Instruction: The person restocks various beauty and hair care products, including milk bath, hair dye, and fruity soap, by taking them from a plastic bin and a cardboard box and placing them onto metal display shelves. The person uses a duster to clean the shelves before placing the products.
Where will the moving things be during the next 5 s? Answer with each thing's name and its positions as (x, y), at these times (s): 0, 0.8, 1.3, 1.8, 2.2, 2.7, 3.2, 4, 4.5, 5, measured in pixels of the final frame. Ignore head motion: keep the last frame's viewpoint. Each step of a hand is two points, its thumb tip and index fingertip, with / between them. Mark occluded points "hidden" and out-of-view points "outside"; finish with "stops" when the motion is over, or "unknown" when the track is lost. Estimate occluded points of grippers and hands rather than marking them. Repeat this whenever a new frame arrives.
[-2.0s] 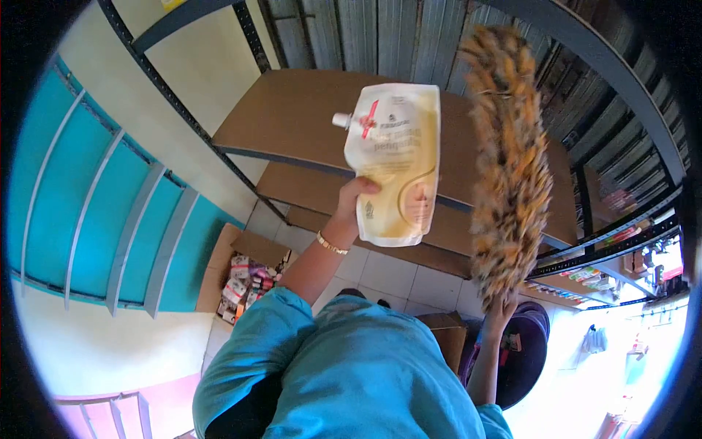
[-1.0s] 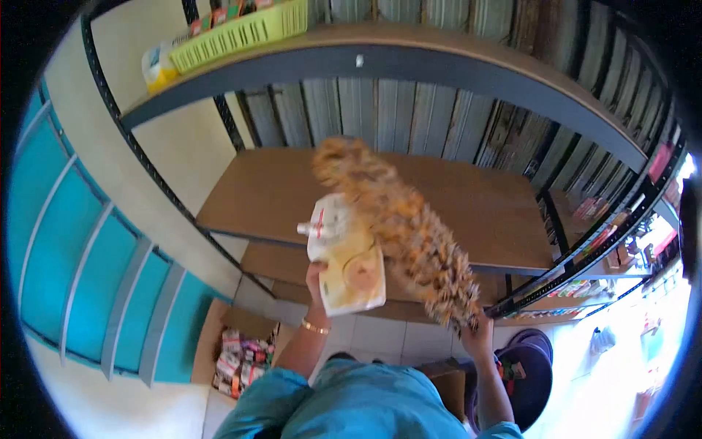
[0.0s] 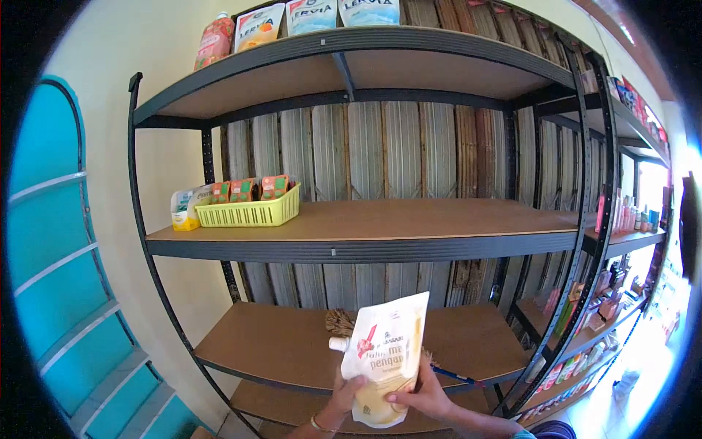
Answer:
cream spouted pouch with peach circle: (384, 360) (457, 16) (445, 2) (434, 9) (433, 10) (426, 10) (428, 13) hidden hidden hidden
left hand: (362, 376)/(367, 357) (327, 318)/(325, 302) (339, 253)/(336, 232) (343, 259)/(340, 239) (344, 259)/(344, 243) (346, 259)/(347, 247) (346, 260)/(347, 247) (364, 378)/(371, 371) outside unknown
right hand: (387, 397)/(400, 353) (452, 18)/(459, 14) (436, 13)/(453, 12) (431, 22)/(451, 25) (435, 24)/(452, 27) (426, 25)/(442, 27) (430, 3)/(458, 5) (520, 387)/(530, 349) unknown

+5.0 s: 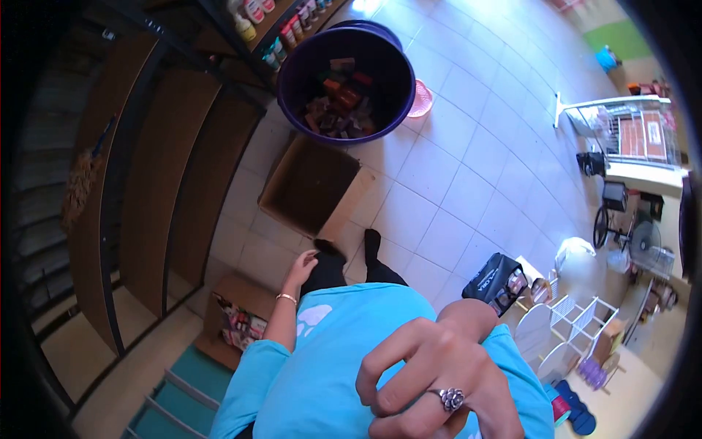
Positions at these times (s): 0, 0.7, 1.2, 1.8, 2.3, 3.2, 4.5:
feather duster with blue handle: (80, 187) (80, 187) (80, 187) (80, 187) (80, 187) (80, 187) (108, 316)
cream spouted pouch with purple circle: hidden (332, 27) (363, 128) (350, 112) (293, 147) (146, 339) (96, 337)
left hand: (316, 260)/(315, 251) (328, 203)/(326, 200) (338, 180)/(334, 177) (315, 149)/(308, 146) (245, 236)/(245, 163) (149, 384)/(129, 340) (115, 368)/(103, 345)
right hand: outside (342, 58)/(331, 60) (361, 142)/(359, 138) (354, 102)/(350, 101) (274, 95)/(252, 88) (86, 310)/(81, 303) (137, 270)/(126, 270)

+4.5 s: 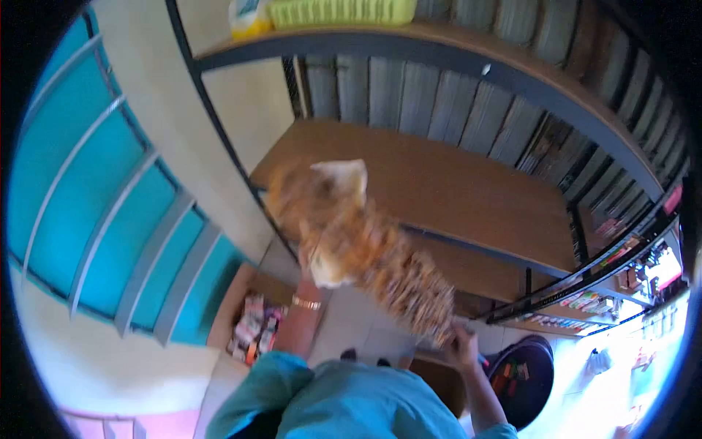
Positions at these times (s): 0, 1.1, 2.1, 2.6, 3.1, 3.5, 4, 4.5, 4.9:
feather duster with blue handle: (367, 252) (396, 248) (344, 279) (391, 261) (384, 243) (362, 246) (352, 252) (441, 176) (481, 146)
cream spouted pouch with purple circle: (338, 219) hidden (313, 254) (309, 268) (329, 279) (324, 277) (312, 278) (332, 239) (402, 246)
right hand: (448, 339)/(446, 322) (432, 341)/(434, 326) (451, 364)/(446, 344) (447, 360)/(449, 350) (460, 353)/(461, 338) (461, 338)/(455, 324) (429, 329)/(430, 315) (453, 219)/(456, 202) (408, 327)/(387, 317)

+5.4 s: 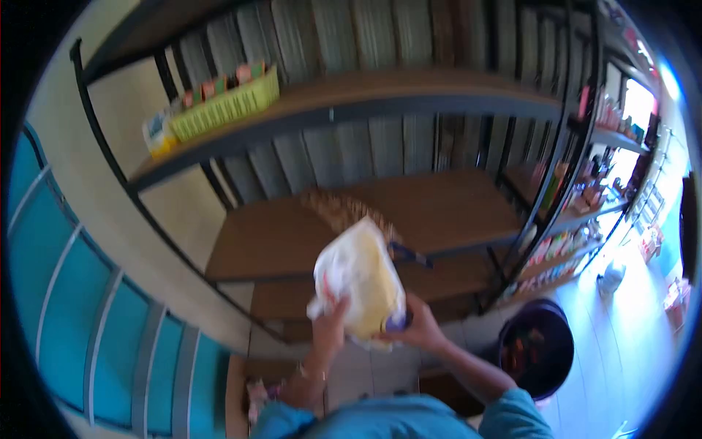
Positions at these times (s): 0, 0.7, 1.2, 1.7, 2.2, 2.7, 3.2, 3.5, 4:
cream spouted pouch with purple circle: (360, 283) (451, 180) hidden hidden hidden outside outside outside outside
left hand: (341, 292)/(340, 283) (355, 211)/(321, 149) (308, 118)/(290, 86) (354, 81)/(347, 76) (349, 86)/(343, 85) (349, 90)/(342, 87) (346, 93)/(338, 82) (293, 177)/(286, 166) (243, 239)/(237, 233)
right hand: (378, 337)/(390, 301) (443, 228)/(447, 200) outside unknown

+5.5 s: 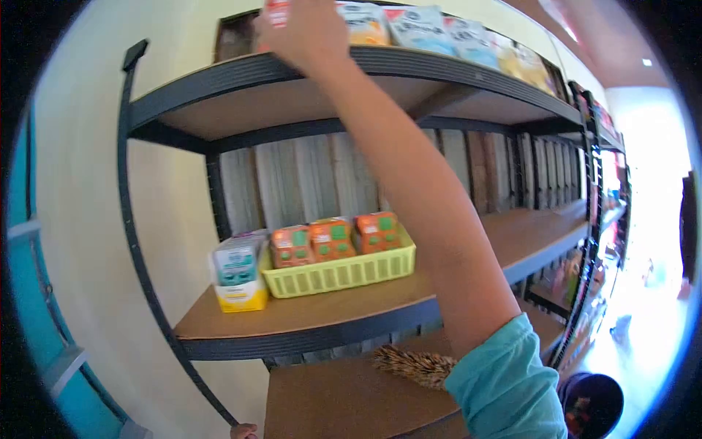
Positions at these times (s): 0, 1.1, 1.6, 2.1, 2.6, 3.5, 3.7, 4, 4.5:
orange Harmony soap pouch: hidden hidden hidden hidden hidden outside outside (601, 422) hidden
pink bottle with white cap: (274, 22) (301, 22) stops

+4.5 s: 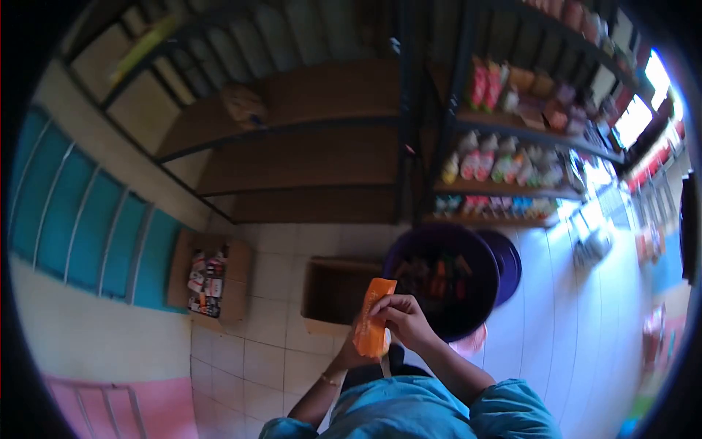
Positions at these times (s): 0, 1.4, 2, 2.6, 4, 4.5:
feather duster with blue handle: (246, 106) (246, 106) (246, 106) (253, 99) (194, 120) (174, 162)
orange Harmony soap pouch: (374, 317) (156, 295) (135, 246) (133, 168) (154, 160) (159, 177)
left hand: (380, 358)/(377, 321) (161, 321)/(162, 296) (129, 261)/(135, 246) (129, 182)/(137, 173) (148, 174)/(155, 163) (155, 174)/(159, 167)
right hand: (376, 315)/(371, 314) (166, 314)/(177, 298) (180, 185)/(190, 174) (272, 120)/(276, 107) (203, 182)/(206, 181) (193, 206)/(194, 202)

